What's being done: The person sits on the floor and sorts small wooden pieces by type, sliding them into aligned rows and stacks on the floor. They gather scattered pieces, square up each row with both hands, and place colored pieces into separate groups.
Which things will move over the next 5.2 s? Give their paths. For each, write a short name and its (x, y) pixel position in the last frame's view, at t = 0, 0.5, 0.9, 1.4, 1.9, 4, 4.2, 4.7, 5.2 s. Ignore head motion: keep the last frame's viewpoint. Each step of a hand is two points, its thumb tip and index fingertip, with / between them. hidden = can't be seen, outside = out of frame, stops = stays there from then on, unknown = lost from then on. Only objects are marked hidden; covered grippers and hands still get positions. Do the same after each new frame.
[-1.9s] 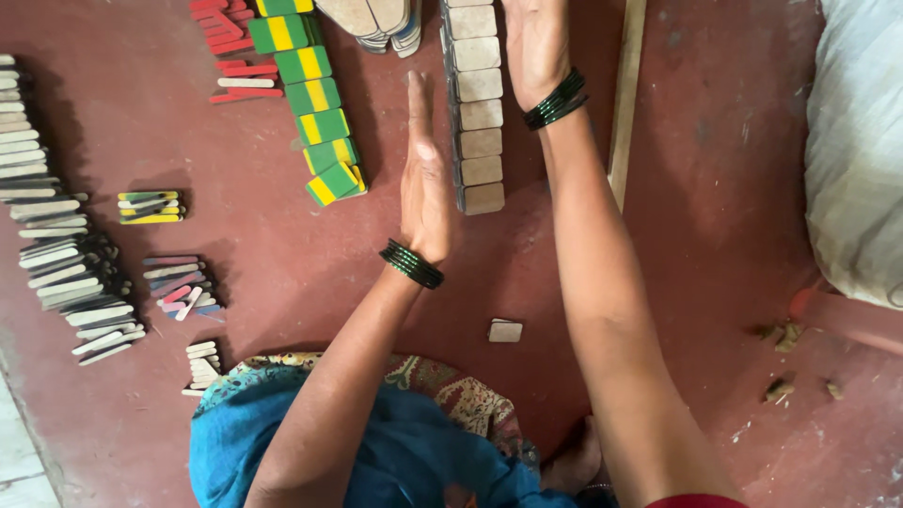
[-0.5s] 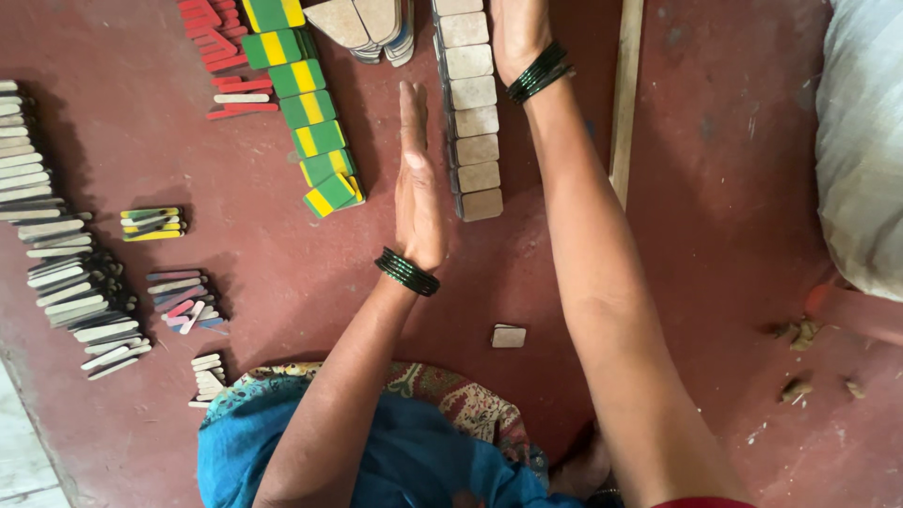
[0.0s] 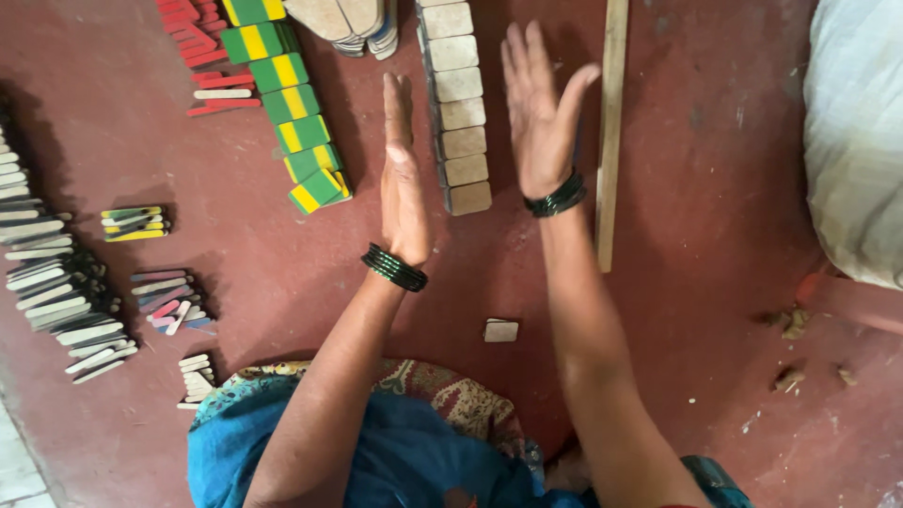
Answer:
row of plain wooden tile stacks: (456, 82) (456, 82) (456, 82) (456, 82) (508, 75) (495, 53) (494, 56) (512, 76) (517, 90)
left hand: (390, 148)/(378, 71) (441, 194)/(434, 126) (377, 174)/(392, 104) (425, 191)/(420, 105) (482, 130)/(450, 43) (461, 8)/outside (461, 12)/outside (497, 36)/outside (479, 13)/outside
right hand: (593, 77)/(530, 20) (522, 249)/(574, 194) (506, 247)/(576, 193) (648, 156)/(571, 97) (655, 63)/(564, 17) unknown

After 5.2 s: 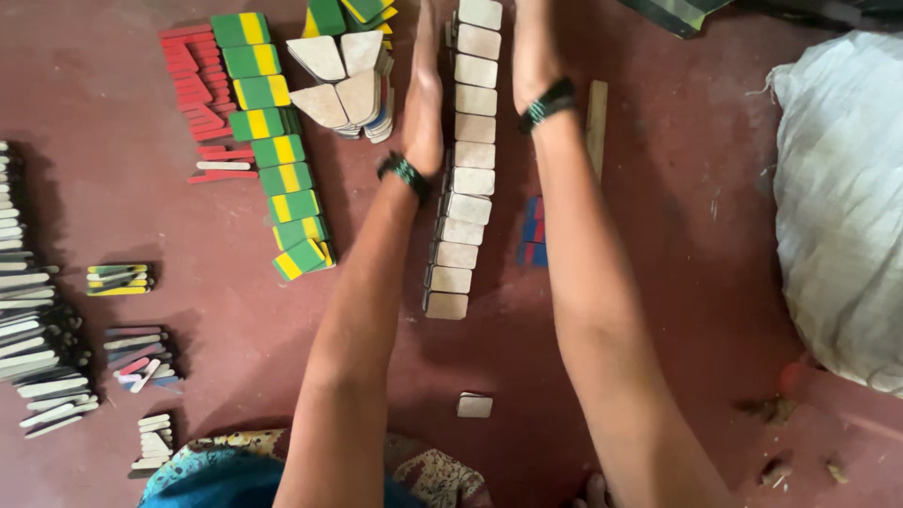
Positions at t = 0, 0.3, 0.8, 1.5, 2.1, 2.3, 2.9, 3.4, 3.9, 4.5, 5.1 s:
row of plain wooden tile stacks: (474, 148) (473, 152) (474, 149) (478, 160) (477, 206) (471, 209) (465, 194) (471, 196) (468, 219) (457, 171) (457, 171)
left hand: (433, 76)/(430, 4) (448, 55)/outside (451, 44)/outside (441, 164)/(441, 89) (401, 317)/(410, 228) (419, 303)/(424, 207) (425, 288)/(425, 196) (401, 280)/(412, 202) (373, 338)/(378, 269) (389, 244)/(406, 196) (379, 254)/(406, 195)
right hand: outside (574, 50)/(510, 6) (550, 41)/outside (556, 145)/(502, 90) (547, 257)/(500, 197) (520, 262)/(492, 197) (527, 256)/(495, 190) (480, 346)/(512, 282) (457, 347)/(505, 290) (574, 203)/(523, 141) (579, 166)/(525, 107)

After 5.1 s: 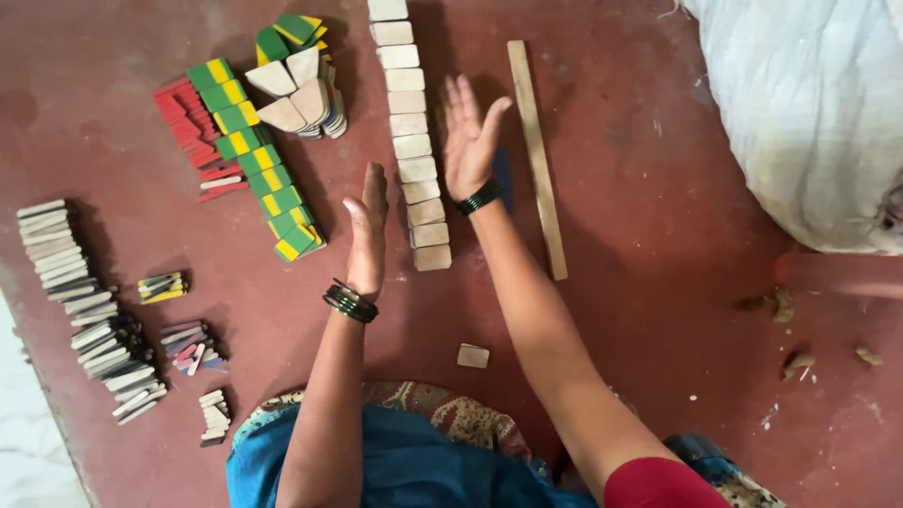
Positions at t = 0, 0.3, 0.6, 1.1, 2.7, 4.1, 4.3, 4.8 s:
left hand: (349, 202)/(371, 163) (344, 201)/(366, 160) (340, 202)/(362, 159) (343, 203)/(363, 160) (346, 205)/(360, 158) (354, 206)/(370, 177) (331, 197)/(366, 169) (295, 197)/(320, 148)
right hand: (508, 104)/(458, 71) (498, 94)/(450, 63) (499, 71)/(446, 42) (490, 38)/(437, 9) (377, 2)/outside (445, 290)/(465, 247) (444, 291)/(464, 249) (485, 237)/(504, 209)

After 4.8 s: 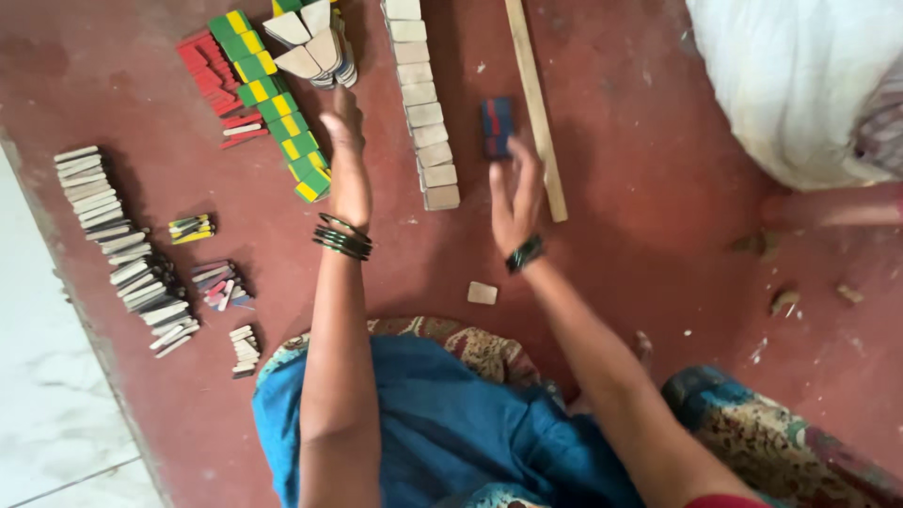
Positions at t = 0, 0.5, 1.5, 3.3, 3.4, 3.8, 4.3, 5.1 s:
small bunch of plain wooden tiles: hidden hidden hidden (446, 189) (449, 191) (463, 198) (484, 211) hidden
left hand: (324, 120)/(340, 86) (231, 108)/(280, 69) (310, 104)/(345, 90) unknown
right hand: (494, 167)/(512, 141) outside outside (415, 191)/(468, 118) (425, 195)/(469, 115) (444, 210)/(473, 144) (464, 226)/(483, 200) unknown

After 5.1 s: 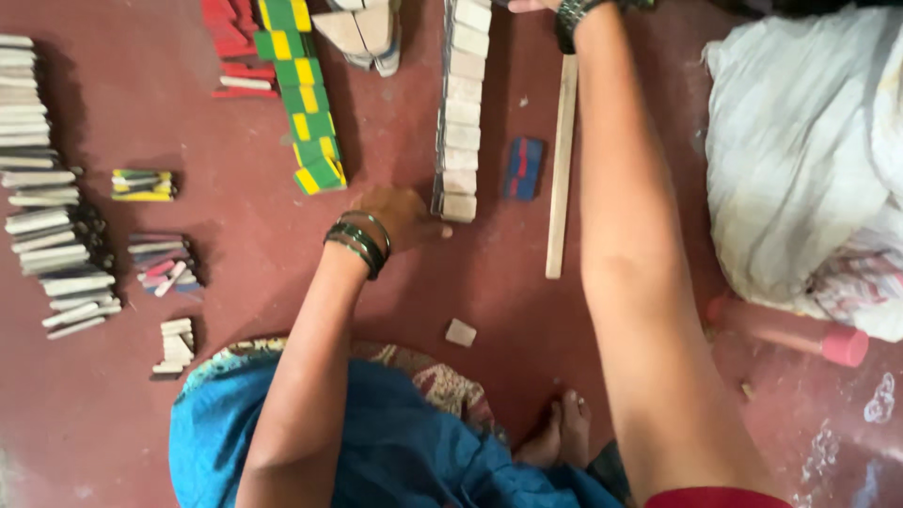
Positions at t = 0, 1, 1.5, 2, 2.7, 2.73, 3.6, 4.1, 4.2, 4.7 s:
small bunch of plain wooden tiles: hidden outside (487, 12) (483, 25) (478, 43) (479, 44) hidden hidden hidden hidden

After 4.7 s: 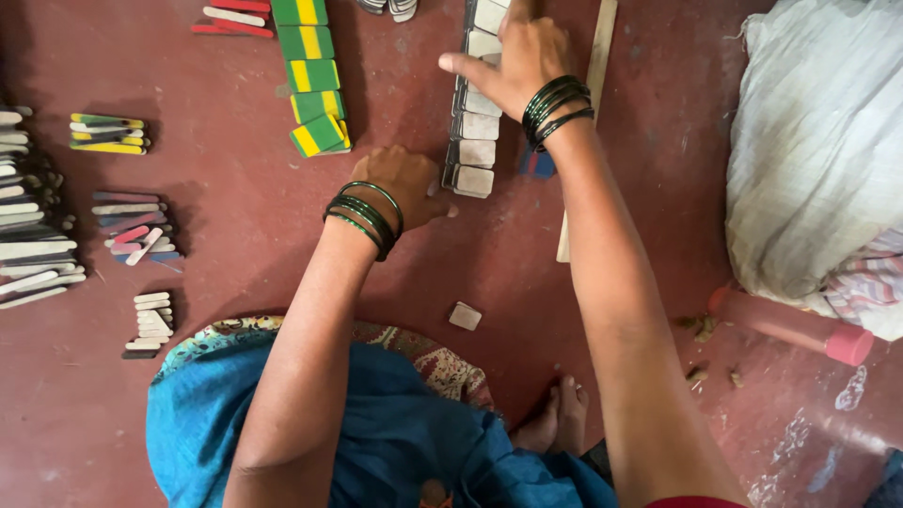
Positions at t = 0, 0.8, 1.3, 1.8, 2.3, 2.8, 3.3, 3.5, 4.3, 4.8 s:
row of plain wooden tile stacks: (478, 99) (478, 99) (478, 99) (478, 99) (478, 99) (478, 99) (478, 99) (478, 99) (478, 99) (497, 79)
small bunch of plain wooden tiles: hidden (504, 82) (509, 104) (519, 101) (513, 159) (500, 146) (493, 133) (495, 152) (479, 155) (481, 157)
left hand: (450, 215)/(424, 199) (447, 218)/(420, 201) (447, 218)/(418, 202) (446, 217)/(417, 202) (476, 182)/(472, 153) (464, 148)/(460, 133) (460, 153)/(452, 118) (459, 163)/(451, 117) (459, 165)/(460, 117) (464, 167)/(439, 66)
right hand: (445, 61)/(517, 17) (460, 78)/(523, 24) (475, 104)/(544, 14) (477, 101)/(533, 60) (519, 168)/(519, 134) (517, 145)/(518, 129) (513, 137)/(518, 125) (513, 154)/(519, 143) (506, 154)/(509, 131) (510, 138)/(509, 106)

